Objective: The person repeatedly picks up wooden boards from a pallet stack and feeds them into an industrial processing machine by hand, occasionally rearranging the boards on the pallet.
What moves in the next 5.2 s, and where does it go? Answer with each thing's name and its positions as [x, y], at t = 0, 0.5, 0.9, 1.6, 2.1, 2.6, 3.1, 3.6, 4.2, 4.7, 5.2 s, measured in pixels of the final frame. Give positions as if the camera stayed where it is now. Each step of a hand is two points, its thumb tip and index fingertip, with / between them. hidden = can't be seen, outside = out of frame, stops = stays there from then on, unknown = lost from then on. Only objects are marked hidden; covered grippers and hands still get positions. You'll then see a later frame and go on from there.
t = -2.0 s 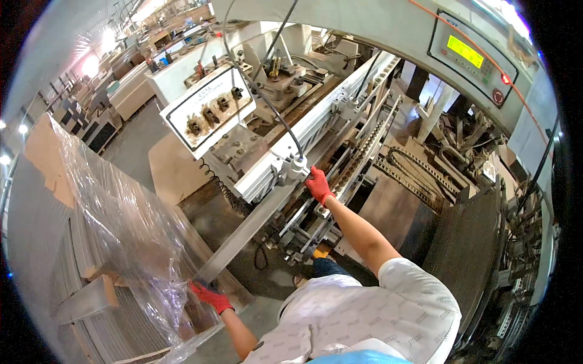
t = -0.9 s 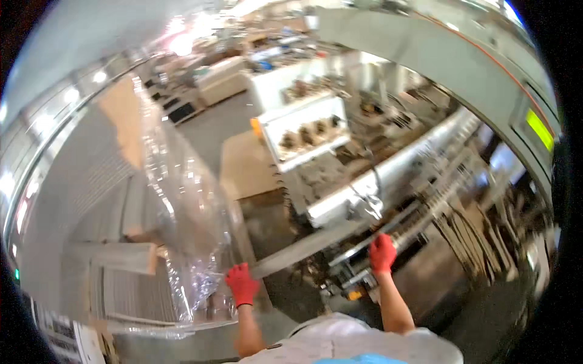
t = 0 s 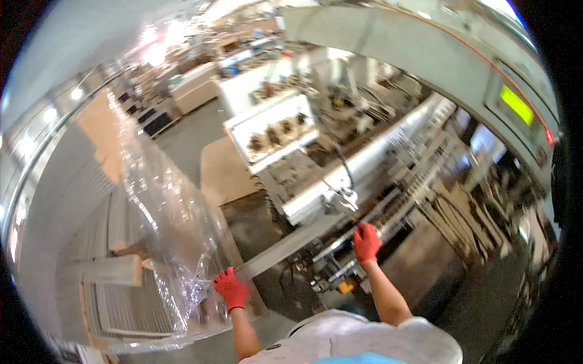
long narrow gray board: [314, 228] [320, 222] [356, 234] [459, 294] [461, 321] hidden hidden hidden hidden hidden hidden
long narrow gray board: [98, 270] [98, 270] [98, 270] hidden hidden hidden [90, 279] [122, 309] [268, 310] [336, 226] [322, 225]
left hand: [241, 282]/[232, 271] [251, 275]/[241, 261] [276, 311]/[266, 297] [408, 331]/[417, 313] [379, 320]/[384, 305] [323, 270]/[303, 259] [142, 244]/[117, 257] [157, 323]/[169, 296] [217, 334]/[192, 323] [218, 301]/[207, 297] [232, 283]/[219, 277]
right hand: [358, 232]/[360, 227] [349, 240]/[349, 239] [325, 285]/[323, 278] [439, 304]/[446, 309] [441, 338]/[449, 341] [390, 311]/[395, 302] [373, 282]/[373, 275] [352, 299]/[348, 291] [370, 265]/[353, 255] [353, 210]/[363, 207] [352, 209]/[359, 204]

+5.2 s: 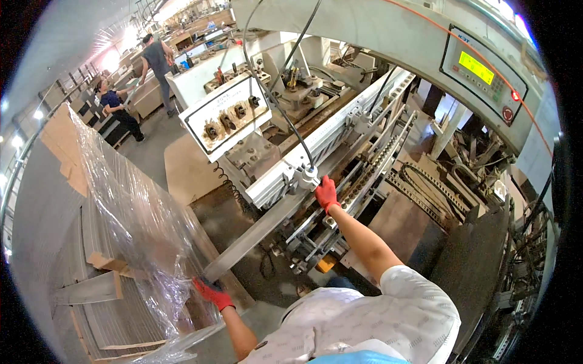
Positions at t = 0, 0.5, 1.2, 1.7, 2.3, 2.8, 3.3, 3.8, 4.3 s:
long narrow gray board: [287, 207] [283, 212] [286, 205] [289, 205] [287, 207] [284, 207] [333, 243] [430, 256] [451, 279]
left hand: [210, 280]/[196, 277] [206, 280]/[197, 277] [224, 273]/[210, 265] [224, 275]/[211, 265] [228, 273]/[214, 262] [239, 258]/[231, 244] [281, 293]/[274, 273] [382, 311]/[387, 288] [325, 316]/[325, 298]
right hand: [316, 187]/[322, 181] [321, 185]/[323, 179] [330, 201]/[331, 193] [333, 199]/[333, 194] [332, 201]/[332, 196] [305, 215]/[303, 213] [335, 239]/[329, 241] [409, 265]/[420, 268] [434, 295]/[446, 295]

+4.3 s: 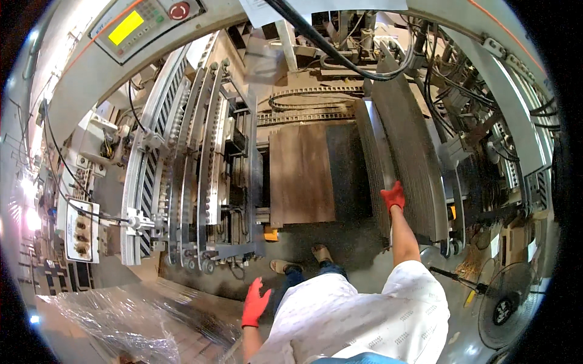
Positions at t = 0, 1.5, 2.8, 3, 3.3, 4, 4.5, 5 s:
long narrow gray board: hidden [120, 351] [170, 253] [172, 245] [168, 251] [153, 263] [169, 247] [169, 247]
left hand: [270, 292]/[259, 278] [126, 325]/[119, 311] [181, 324]/[180, 323] [180, 316]/[181, 316] [182, 319]/[182, 319] [183, 308]/[172, 311] [193, 305]/[181, 306] [193, 307]/[181, 307]
right hand: [379, 192]/[395, 181] [154, 301]/[142, 278] [181, 215]/[180, 206] [190, 207]/[189, 198] [186, 209]/[183, 201] [194, 203]/[190, 197] [202, 216]/[197, 214] [201, 220]/[195, 217]

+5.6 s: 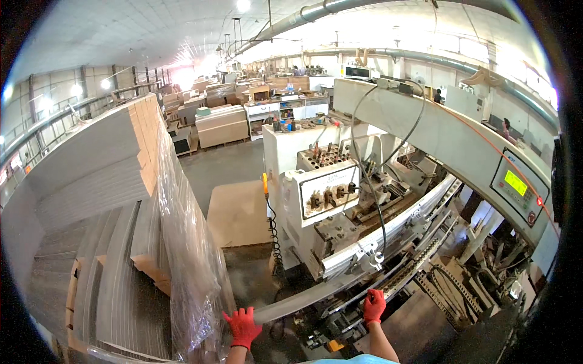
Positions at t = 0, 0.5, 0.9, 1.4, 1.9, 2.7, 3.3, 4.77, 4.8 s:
long narrow gray board: [330, 287] [335, 287] [377, 316] [434, 332] outside hidden hidden hidden hidden
bundle of narrow gray boards: hidden hidden hidden hidden hidden [79, 243] [79, 243] [95, 192] [96, 191]
left hand: [261, 324]/[252, 312] [282, 320]/[276, 305] [303, 351]/[299, 339] outside/[392, 355] outside/[368, 355] [179, 344]/[156, 349] [118, 322]/[100, 318] [130, 361]/[111, 362] [130, 361]/[112, 363]
right hand: [370, 297]/[370, 293] [346, 306]/[347, 301] [339, 321]/[336, 326] [415, 336]/[419, 341] outside [363, 355]/[365, 343] [357, 339]/[357, 334] [157, 212]/[158, 198] [157, 213]/[158, 199]

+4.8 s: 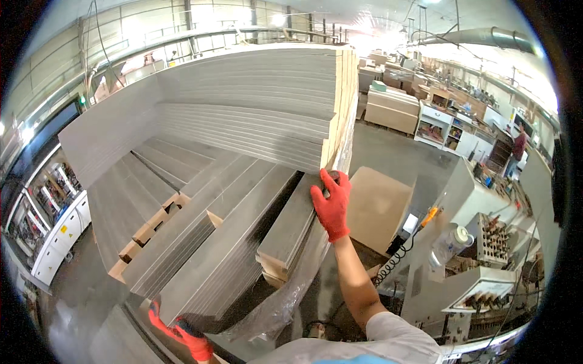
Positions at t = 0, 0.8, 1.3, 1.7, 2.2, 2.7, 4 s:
bundle of narrow gray boards: [248, 136] [245, 143] [226, 161] [212, 184] [203, 215] [188, 238] [188, 238]
long narrow gray board: hidden hidden hidden hidden hidden [150, 229] outside
left hand: [174, 322]/[149, 306] [176, 322]/[153, 308] [188, 314]/[159, 303] [204, 303]/[175, 291] [198, 296]/[178, 284] [197, 321]/[167, 313] [279, 341]/[272, 327]
right hand: [312, 189]/[321, 174] [303, 185]/[322, 169] [283, 223]/[314, 180] [257, 262]/[298, 220] [235, 316]/[277, 284] [194, 287]/[220, 265] outside

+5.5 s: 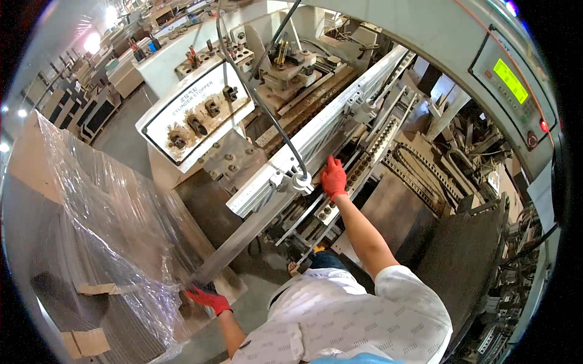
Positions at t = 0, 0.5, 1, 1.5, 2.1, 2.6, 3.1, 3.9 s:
long narrow gray board: [271, 209] [278, 205] [271, 206] [271, 207] [273, 204] [271, 200] [322, 226] [433, 246]
left hand: [193, 288]/[184, 287] [218, 277]/[199, 269] [216, 276]/[199, 269] [215, 275]/[200, 269] [221, 271]/[203, 263] [225, 261]/[213, 251] [247, 287]/[237, 273] [368, 288]/[370, 273]
right hand: [324, 170]/[330, 155] [340, 185]/[340, 176] [340, 191]/[338, 184] [339, 189]/[339, 185] [339, 188]/[338, 184] [336, 187]/[335, 183] [310, 237]/[303, 239] [412, 262]/[423, 262]

